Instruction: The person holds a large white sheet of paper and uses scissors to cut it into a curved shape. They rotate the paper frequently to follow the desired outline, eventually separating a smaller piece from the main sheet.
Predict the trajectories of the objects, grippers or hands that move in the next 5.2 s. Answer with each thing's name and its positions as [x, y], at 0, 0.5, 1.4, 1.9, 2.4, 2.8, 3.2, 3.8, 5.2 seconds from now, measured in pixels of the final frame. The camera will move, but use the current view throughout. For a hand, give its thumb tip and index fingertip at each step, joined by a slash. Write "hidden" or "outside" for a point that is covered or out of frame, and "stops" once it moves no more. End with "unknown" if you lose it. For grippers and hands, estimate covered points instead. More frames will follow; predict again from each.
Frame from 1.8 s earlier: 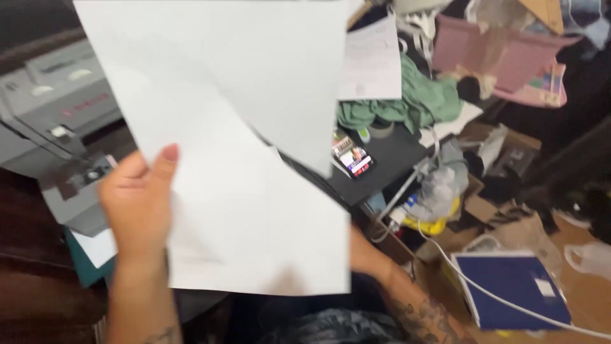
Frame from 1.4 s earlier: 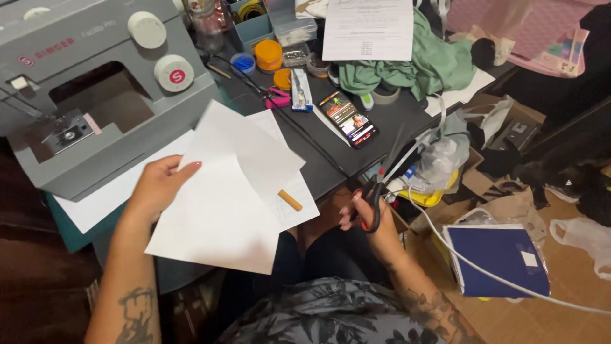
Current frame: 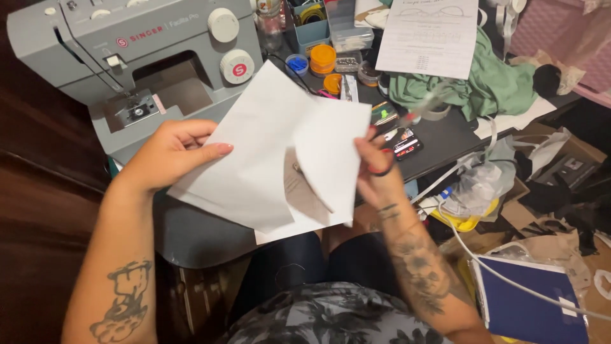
black and red scissors: [403, 122] [461, 108] [504, 158] [523, 198] [418, 214] [386, 222] [397, 230] [401, 227] [401, 220]
large white paper sheet: [248, 158] [230, 182] [252, 169] stops
curved white paper piece: [331, 153] [352, 145] [380, 130] [362, 138] [158, 107] [283, 141] [331, 158] [342, 173] [347, 170]
left hand: [229, 149]/[235, 144] [216, 155]/[223, 151] [270, 125]/[273, 129] [312, 178]/[316, 176] [150, 169]/[156, 183] [244, 197]/[242, 203] [286, 207]/[287, 210] [294, 213]/[292, 223] [297, 209]/[297, 220]
right hand: [357, 138]/[365, 141] [390, 125]/[406, 123] [420, 143]/[436, 147] [409, 180]/[434, 182] [381, 246]/[378, 226] [368, 278]/[363, 254] [384, 300]/[366, 261] [384, 294]/[368, 258] [375, 274]/[381, 262]

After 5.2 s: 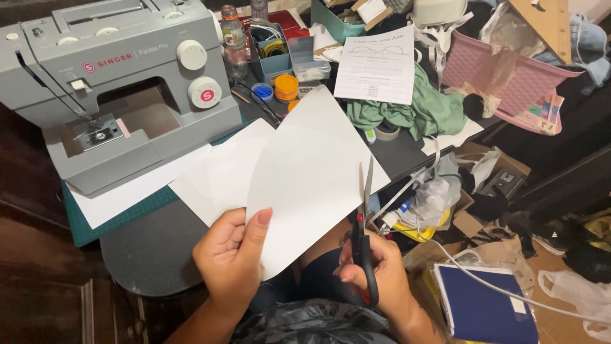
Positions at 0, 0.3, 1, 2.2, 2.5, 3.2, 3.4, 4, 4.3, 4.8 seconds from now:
black and red scissors: [361, 222] [361, 220] [362, 216] [368, 223] [375, 227] [378, 223] [378, 222] [380, 216] [379, 214] [384, 211]
curved white paper piece: [310, 177] [309, 177] [308, 177] [312, 182] [314, 180] [320, 183] [319, 182] [323, 181] [320, 180] [321, 176]
left hand: [266, 214]/[266, 226] [265, 214]/[265, 225] [268, 211]/[270, 217] [269, 210]/[269, 219] [271, 209]/[270, 221] [274, 212]/[274, 215] [275, 211]/[276, 212] [275, 209]/[275, 211] [274, 207]/[275, 209] [275, 198]/[277, 195]
right hand: [340, 272]/[347, 264] [340, 271]/[350, 266] [341, 260]/[356, 261] [356, 275]/[357, 264] [368, 281]/[355, 265] [364, 266]/[358, 253] [362, 262]/[359, 252] [358, 257]/[364, 255] [358, 256]/[367, 257] [366, 259]/[366, 254]

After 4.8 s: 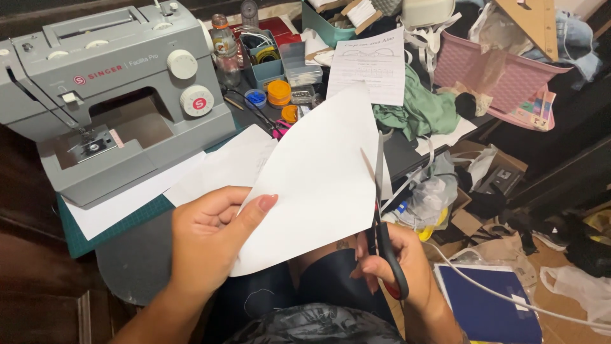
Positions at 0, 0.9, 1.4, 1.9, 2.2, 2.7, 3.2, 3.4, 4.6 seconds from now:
black and red scissors: [377, 212] [373, 208] [373, 207] [375, 200] [358, 203] [377, 208] [374, 204] [373, 204] [371, 199]
curved white paper piece: [313, 180] [311, 180] [310, 178] [307, 170] [297, 162] [309, 188] [301, 184] [300, 184] [296, 183]
left hand: [268, 203]/[270, 200] [266, 196]/[268, 197] [267, 192]/[267, 192] [183, 203]/[255, 181] [304, 209]/[316, 216] [324, 219]/[337, 229] [318, 213]/[319, 203] [317, 213]/[317, 200] [312, 212]/[311, 198]
right hand: [361, 261]/[362, 256] [356, 254]/[366, 259] [355, 253]/[371, 260] [352, 245]/[363, 254] [333, 246]/[351, 250] [351, 245]/[353, 244] [347, 243]/[353, 244] [347, 243]/[354, 245] [345, 240]/[362, 248]

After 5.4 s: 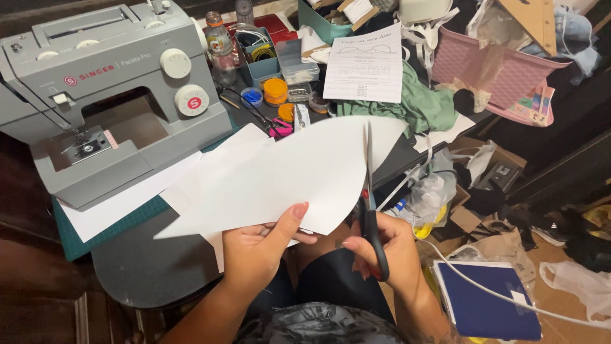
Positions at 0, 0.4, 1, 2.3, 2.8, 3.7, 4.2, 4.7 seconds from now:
black and red scissors: [368, 198] [369, 197] [371, 195] [368, 194] [373, 193] [372, 190] [363, 186] [337, 178]
curved white paper piece: [286, 183] [286, 181] [285, 181] [283, 182] [288, 184] [287, 183] [279, 179] [252, 170]
left hand: [304, 210]/[304, 211] [304, 208]/[305, 208] [305, 215]/[307, 211] [302, 214]/[304, 216] [305, 218]/[309, 221] [304, 216]/[307, 219] [295, 211]/[296, 205] [272, 188]/[275, 211]
right hand: [343, 239]/[359, 247] [349, 243]/[353, 244] [346, 239]/[358, 243] [344, 236]/[359, 245] [353, 240]/[358, 245] [348, 233]/[360, 242] [341, 228]/[355, 237] [322, 216]/[331, 222]

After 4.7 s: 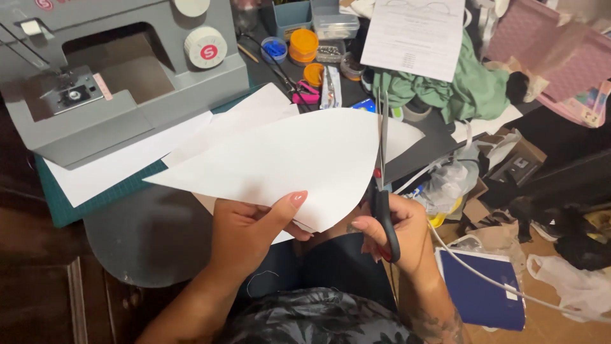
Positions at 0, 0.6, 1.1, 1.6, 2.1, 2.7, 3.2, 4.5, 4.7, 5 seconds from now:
black and red scissors: [379, 177] [347, 160] [333, 145] [370, 133] [356, 246] [319, 262] [327, 262] [332, 263] [335, 263] [348, 259]
large white paper sheet: [224, 129] [224, 129] [224, 129] [224, 129] [224, 129] [224, 129] [224, 129] [208, 173] [168, 170] [189, 158]
curved white paper piece: [286, 162] [241, 132] [224, 114] [154, 93] [190, 101] [418, 193] [343, 120] [288, 150] stops
left hand: [311, 190]/[309, 217] [262, 183]/[265, 182] [253, 164]/[255, 164] [164, 144]/[167, 141] [195, 144]/[198, 146] [262, 110]/[252, 128] [288, 109]/[274, 116] [149, 169]/[145, 165] [102, 178]/[102, 173] [116, 170]/[121, 175]
right hand: [356, 219]/[364, 226] [328, 199]/[339, 206] [312, 181]/[327, 189] [340, 152]/[336, 162] [331, 260]/[334, 260] [311, 280]/[333, 277] [316, 278]/[330, 277] [318, 276]/[324, 273] [319, 277]/[325, 274] [327, 277]/[331, 273]

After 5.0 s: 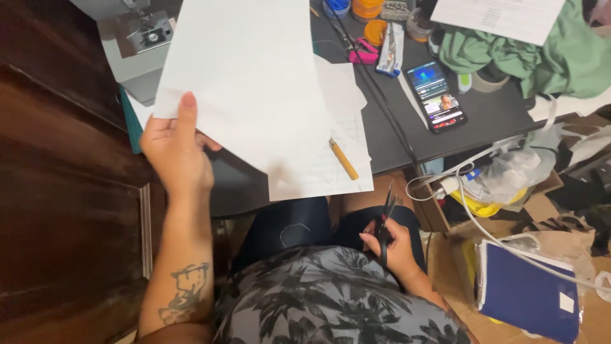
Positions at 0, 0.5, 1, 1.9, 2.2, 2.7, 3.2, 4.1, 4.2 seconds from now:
black and red scissors: [385, 222] [413, 203] [423, 183] [444, 181] [511, 182] outside outside [552, 126] [464, 155]
large white paper sheet: [248, 76] [307, 72] [394, 53] outside [362, 33] [375, 29] outside hidden hidden
left hand: [185, 93]/[189, 100] [230, 107]/[231, 99] [250, 46]/[247, 34] outside [266, 42]/[256, 29] [297, 110]/[285, 67] outside/[222, 2] outside unknown
right hand: [360, 235]/[365, 232] [384, 222]/[386, 211] [394, 236]/[389, 201] [405, 235]/[392, 193] [431, 207]/[430, 180] [476, 109]/[529, 98] [561, 24]/outside [473, 190]/[431, 157] [417, 214]/[405, 169]

